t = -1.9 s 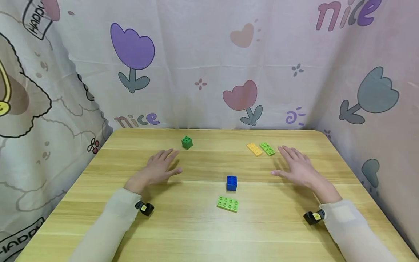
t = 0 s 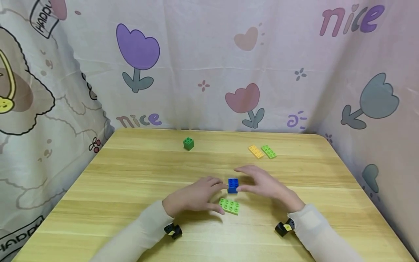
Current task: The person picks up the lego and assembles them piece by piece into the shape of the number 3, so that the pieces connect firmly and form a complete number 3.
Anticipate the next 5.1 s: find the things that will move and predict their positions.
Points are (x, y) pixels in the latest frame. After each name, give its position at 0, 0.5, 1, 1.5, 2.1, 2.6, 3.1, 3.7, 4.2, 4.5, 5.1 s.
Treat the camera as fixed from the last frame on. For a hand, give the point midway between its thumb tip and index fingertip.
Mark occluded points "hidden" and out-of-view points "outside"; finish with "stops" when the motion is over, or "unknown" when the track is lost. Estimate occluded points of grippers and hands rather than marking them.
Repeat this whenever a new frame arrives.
blue lego brick: (233, 186) (233, 186) (233, 185) (233, 186) (234, 187) (234, 185) (230, 189) (229, 192) stops
light green lego plate: (229, 206) (229, 206) (229, 206) (229, 206) (226, 201) (224, 198) (223, 196) stops
left hand: (223, 201) (225, 208) (226, 209) (225, 210) (221, 204) (218, 201) stops
right hand: (232, 181) (228, 185) (227, 186) (227, 185) (227, 186) (227, 184) (224, 189) (222, 194) stops

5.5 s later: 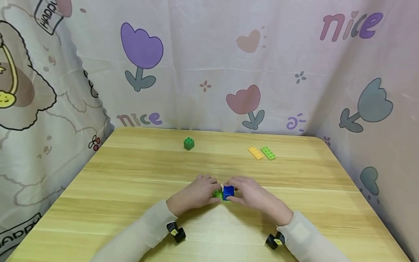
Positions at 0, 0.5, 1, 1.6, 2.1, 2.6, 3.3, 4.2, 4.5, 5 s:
right hand: (222, 196) (221, 195) (225, 194) (225, 196) (232, 184) (241, 166) (247, 155) (254, 156) (253, 156) (250, 156)

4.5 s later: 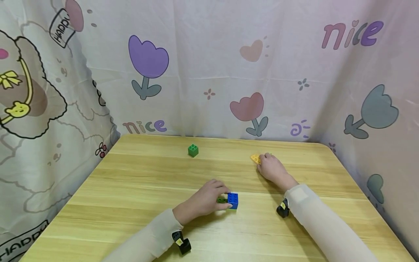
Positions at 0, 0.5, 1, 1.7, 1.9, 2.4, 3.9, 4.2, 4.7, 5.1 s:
yellow lego plate: (256, 159) (253, 161) (251, 162) (248, 167) (248, 170) (244, 178) (231, 196) stops
right hand: (257, 162) (254, 162) (250, 163) (247, 169) (246, 172) (243, 180) (230, 200) stops

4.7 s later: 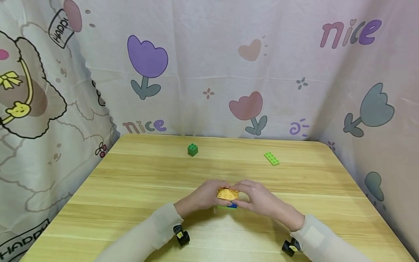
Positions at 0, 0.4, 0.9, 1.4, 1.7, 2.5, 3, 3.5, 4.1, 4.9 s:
left hand: (229, 201) (229, 201) (227, 198) (226, 201) (225, 202) (225, 200) (225, 200) (222, 187) (206, 164) (195, 148)

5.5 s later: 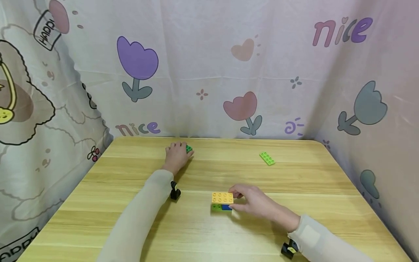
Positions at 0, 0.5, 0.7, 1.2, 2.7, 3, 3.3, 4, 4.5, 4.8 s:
dark green lego brick: (189, 150) (189, 150) (189, 150) (190, 149) (209, 162) (214, 172) (217, 181) (223, 191) (227, 193) (227, 192)
left hand: (185, 148) (185, 149) (185, 149) (187, 149) (210, 164) (214, 173) (217, 185) (224, 195) stops

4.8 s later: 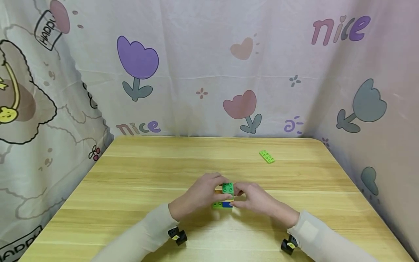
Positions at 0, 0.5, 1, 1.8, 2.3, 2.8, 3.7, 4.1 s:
right hand: (228, 203) (226, 202) (227, 202) (229, 191) (228, 192) (231, 187) (250, 167) (258, 161)

